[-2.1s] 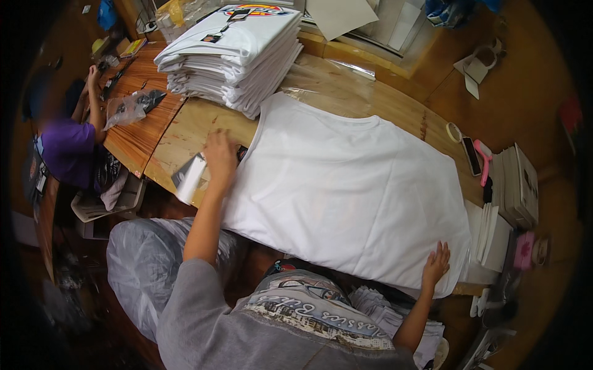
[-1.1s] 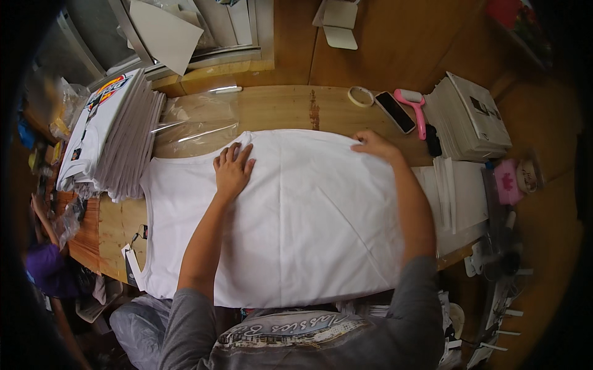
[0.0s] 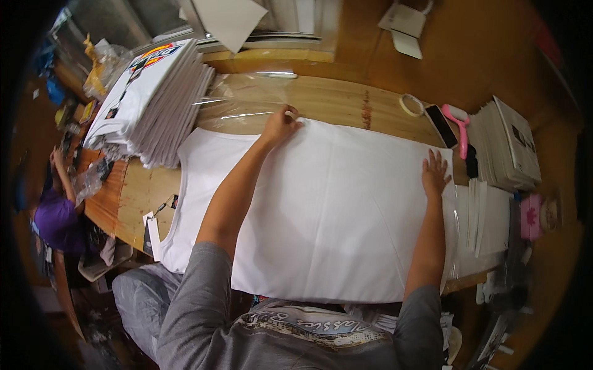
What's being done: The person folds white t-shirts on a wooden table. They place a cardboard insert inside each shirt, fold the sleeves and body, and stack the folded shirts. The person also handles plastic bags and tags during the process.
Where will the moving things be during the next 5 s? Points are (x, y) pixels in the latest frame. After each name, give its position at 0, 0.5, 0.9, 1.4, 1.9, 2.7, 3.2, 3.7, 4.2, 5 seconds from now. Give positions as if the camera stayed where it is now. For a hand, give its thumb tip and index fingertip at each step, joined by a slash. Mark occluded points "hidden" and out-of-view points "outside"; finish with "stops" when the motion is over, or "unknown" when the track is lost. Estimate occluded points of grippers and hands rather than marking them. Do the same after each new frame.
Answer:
left hand: (300, 129)/(295, 117) (218, 151)/(215, 138) (203, 128)/(196, 121) (230, 138)/(225, 131) (284, 192)/(282, 170) (164, 229)/(154, 226) (172, 226)/(158, 215) unknown

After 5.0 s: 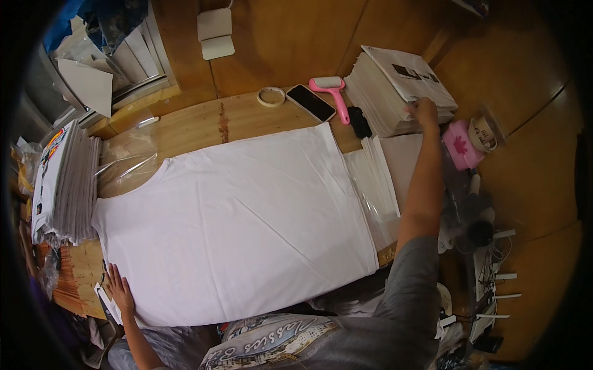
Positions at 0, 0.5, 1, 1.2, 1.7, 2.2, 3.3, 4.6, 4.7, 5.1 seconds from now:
white sleeveless t-shirt with hang tags: (232, 231) (232, 231) (232, 231) (232, 231) (232, 231) (232, 231) (232, 231) (227, 248) stops
brown cardboard insert sheet: (410, 76) (408, 75) (342, 52) (214, 212) (160, 264) (151, 265) (147, 265) (147, 271) stops
left hand: (123, 278)/(114, 266) (124, 278)/(115, 266) (132, 273)/(121, 261) (176, 255)/(185, 235) (135, 290)/(125, 273) (150, 286)/(133, 275) (164, 289)/(147, 274) (171, 256)/(169, 242) (171, 259)/(174, 249) (169, 261)/(174, 254)
right hand: (406, 109)/(415, 106) (419, 97)/(422, 97) (362, 57)/(363, 52) (213, 278)/(201, 272) (217, 236)/(214, 212) (201, 245)/(197, 221) (195, 248)/(190, 224) (193, 253)/(190, 252) (212, 220)/(207, 217) (324, 158)/(324, 154)

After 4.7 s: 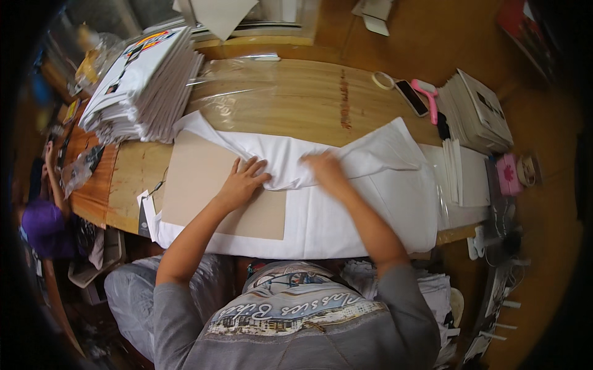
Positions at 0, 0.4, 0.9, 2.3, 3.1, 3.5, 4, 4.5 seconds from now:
white sleeveless t-shirt with hang tags: (306, 196) (317, 196) (335, 201) (305, 201) (296, 192) (317, 200) (307, 203) (318, 211)
left hand: (259, 185)/(268, 176) (256, 186)/(265, 181) (261, 190)/(265, 183) (269, 194)/(273, 185) (183, 149)/(186, 141) (256, 208)/(263, 182) (232, 270)/(241, 267) (244, 274)/(261, 266)
right hand: (317, 161)/(312, 157) (421, 143)/(421, 140) (314, 227)/(313, 214) (333, 179)/(343, 155) unknown

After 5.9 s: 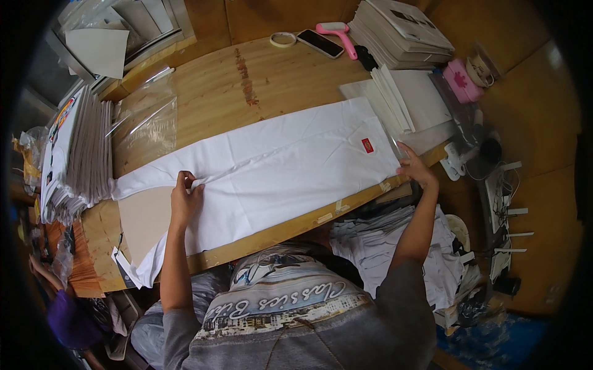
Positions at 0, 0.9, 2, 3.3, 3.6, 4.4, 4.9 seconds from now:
white sleeveless t-shirt with hang tags: (259, 180) (248, 183) (212, 196) (213, 190) (224, 190) (257, 178) (254, 179)
left hand: (200, 186)/(194, 183) (205, 181)/(196, 170) (133, 254)/(132, 257) (136, 240)/(120, 239) (153, 236)/(137, 228) (338, 119)/(332, 129) (319, 145)/(302, 125)
right hand: (397, 167)/(398, 146) (351, 137)/(359, 122) (216, 212)/(205, 191) (215, 214)/(203, 191) (283, 189)/(283, 165) (348, 184)/(346, 176) (354, 194)/(345, 183)

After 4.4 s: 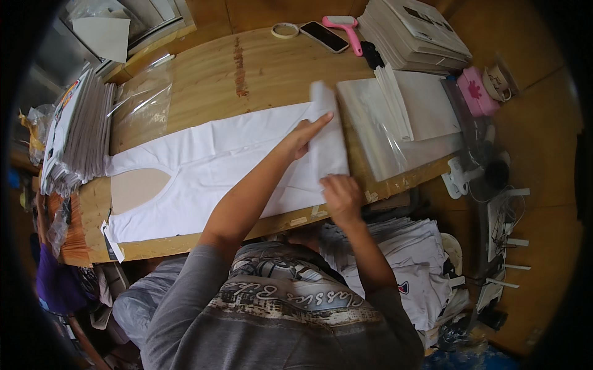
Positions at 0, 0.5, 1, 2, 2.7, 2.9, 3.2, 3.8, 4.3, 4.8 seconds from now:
white sleeveless t-shirt with hang tags: (236, 171) (234, 171) (229, 169) (224, 175) (244, 184) (230, 195) (226, 178) (218, 178) (227, 158) (212, 159)
brown cardboard insert sheet: (139, 188) (139, 188) (139, 188) (139, 188) (147, 195) (197, 170) hidden hidden hidden hidden
left hand: (328, 118)/(324, 128) (305, 143)/(289, 121) (343, 177)/(334, 145) (338, 199)/(339, 189) (333, 235)/(336, 213) (201, 217)/(175, 189) (176, 207)/(174, 208) (187, 215)/(180, 221) (173, 135)/(165, 133) (164, 122)/(161, 118)
right hand: (330, 188)/(327, 180) (337, 199)/(328, 186) (328, 101)/(324, 89) (337, 117)/(313, 109) (407, 72)/(398, 60) (257, 37)/(254, 35) (189, 116)/(192, 113) (198, 127)/(204, 111) (242, 100)/(253, 87) (239, 95)/(241, 84)

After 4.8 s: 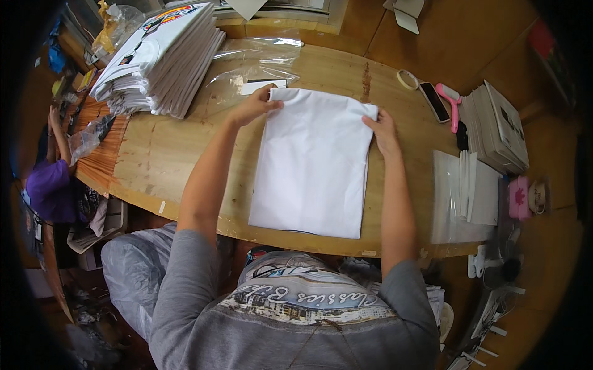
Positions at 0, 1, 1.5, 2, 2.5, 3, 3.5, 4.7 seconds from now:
white sleeveless t-shirt with hang tags: (313, 165) (311, 181) (313, 176) (312, 174) (309, 170) (313, 172) (310, 173) (313, 168)
left hand: (283, 105)/(281, 99) (268, 190)/(266, 177) (266, 193)/(265, 175) (303, 185)/(311, 162) (250, 142)/(249, 134) (266, 211)/(284, 194) (267, 152)/(269, 146) (268, 101)/(272, 102)
right hand: (363, 121)/(367, 112) (359, 202)/(362, 189) (359, 204)/(372, 188) (303, 181)/(316, 156) (342, 181)/(358, 163) (325, 226)/(326, 201) (373, 175)/(373, 163) (372, 117)/(369, 117)

